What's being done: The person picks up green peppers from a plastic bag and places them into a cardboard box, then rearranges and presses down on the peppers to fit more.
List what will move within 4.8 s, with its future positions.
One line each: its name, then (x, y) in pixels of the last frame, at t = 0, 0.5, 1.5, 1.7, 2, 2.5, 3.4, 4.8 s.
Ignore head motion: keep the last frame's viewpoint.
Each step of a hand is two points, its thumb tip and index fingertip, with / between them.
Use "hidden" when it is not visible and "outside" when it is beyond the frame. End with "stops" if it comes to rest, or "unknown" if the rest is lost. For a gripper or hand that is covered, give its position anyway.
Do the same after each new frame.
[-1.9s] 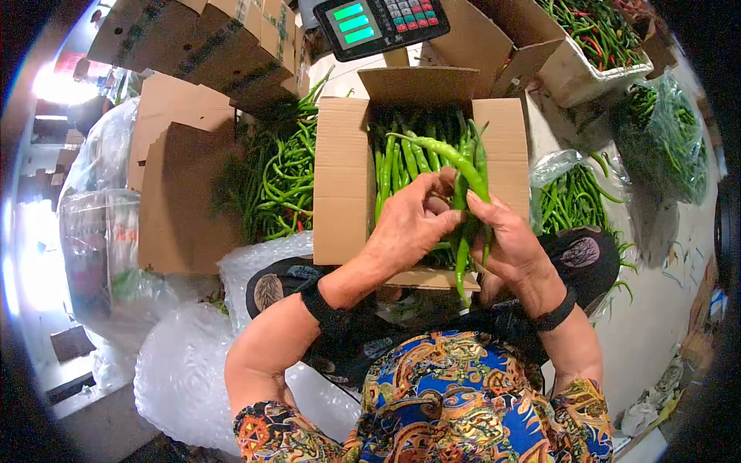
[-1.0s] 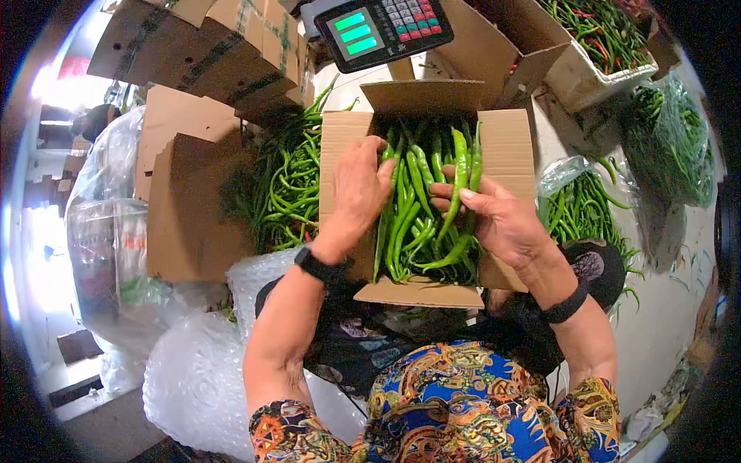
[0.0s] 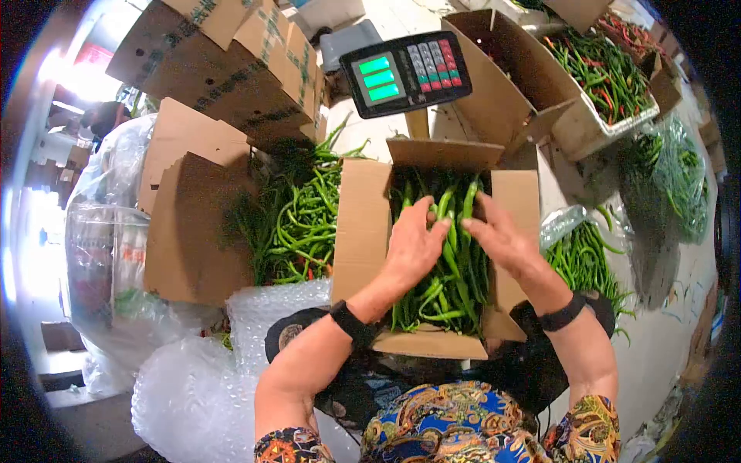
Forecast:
left hand: (443, 223)/(431, 201) (433, 240)/(429, 215) (377, 183)/(366, 160) (362, 195)/(337, 170) (371, 244)/(373, 236) (377, 242)/(379, 234) (419, 242)/(415, 219) (457, 246)/(449, 208)
right hand: (465, 223)/(468, 193) (486, 235)/(489, 217) (503, 203)/(504, 187) (523, 203)/(533, 175) (516, 243)/(514, 235) (520, 237)/(518, 225) (454, 292)/(474, 269) (471, 314)/(488, 298)

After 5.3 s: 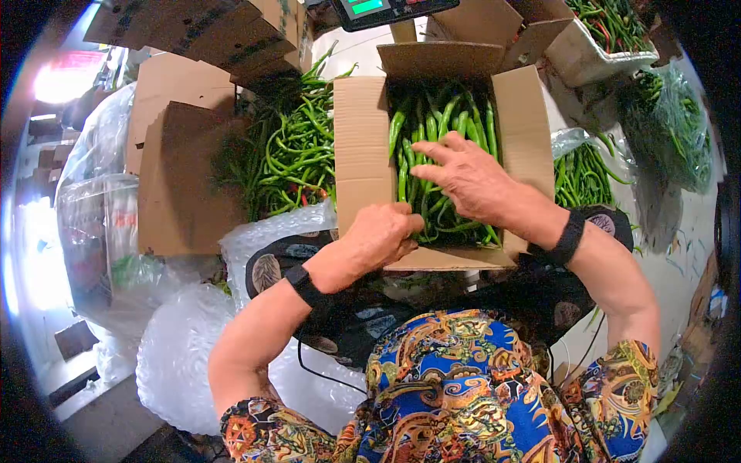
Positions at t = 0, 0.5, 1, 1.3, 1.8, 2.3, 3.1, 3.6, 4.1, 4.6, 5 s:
left hand: (414, 242)/(409, 229) (417, 245)/(420, 237) (401, 216)/(401, 194) (396, 209)/(396, 192) (399, 155)/(398, 137) (429, 116)/(414, 92) (415, 129)/(405, 111) (410, 146)/(398, 129) (445, 143)/(430, 131) (441, 140)/(416, 125) (480, 173)/(486, 134)
right hand: (445, 184)/(428, 172) (427, 185)/(429, 182) (427, 189)/(425, 184) (443, 185)/(439, 174) (462, 228)/(461, 211) (468, 182)/(464, 173) (470, 120)/(482, 113) (441, 107)/(468, 101) (464, 125)/(475, 112) (484, 160)/(487, 143) (477, 223)/(473, 207)

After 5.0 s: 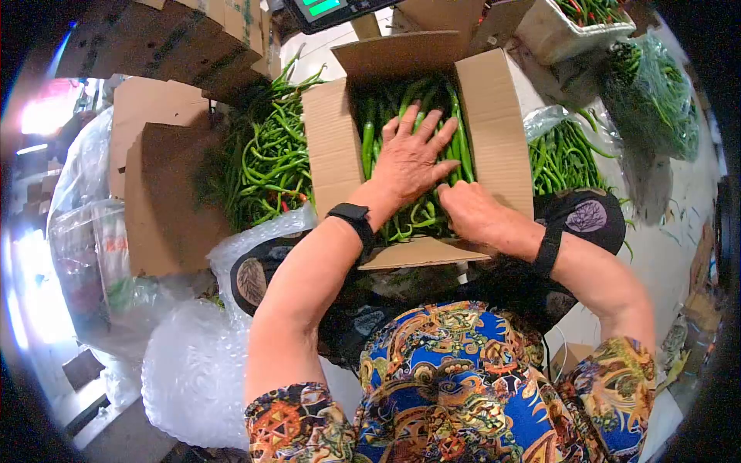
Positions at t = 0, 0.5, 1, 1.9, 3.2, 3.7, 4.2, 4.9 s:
left hand: (453, 162)/(455, 122) (452, 162)/(451, 116) (415, 136)/(407, 106) (434, 173)/(416, 128) (443, 174)/(429, 123) (453, 201)/(441, 185) (449, 185)/(443, 138) (442, 170)/(416, 123)
right hand: (456, 213)/(451, 197) (459, 268)/(447, 236) (451, 242)/(453, 220) (445, 68)/(437, 28) (475, 154)/(471, 145) (477, 156)/(471, 142) (460, 116)/(450, 89) (419, 159)/(389, 115)

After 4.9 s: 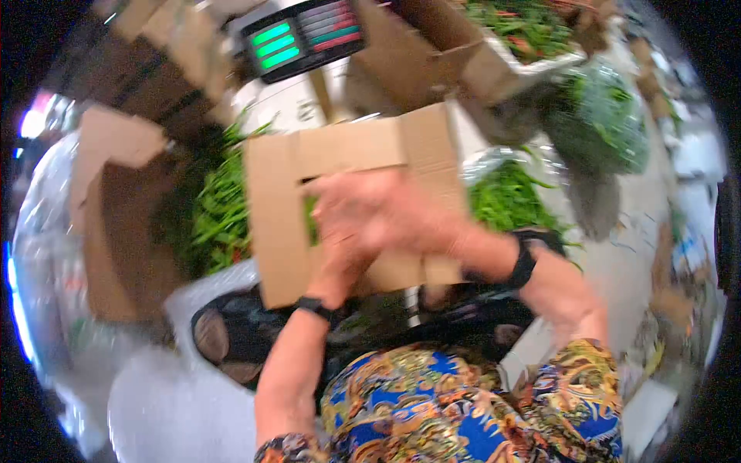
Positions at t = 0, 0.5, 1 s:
open cardboard box of green peppers: (357, 203) (364, 204) (334, 213)
left hand: (386, 222)/(361, 180) (393, 222)/(353, 174) (368, 221)/(349, 174)
right hand: (361, 220)/(334, 180) (443, 245)/(450, 196) (374, 218)/(396, 211)

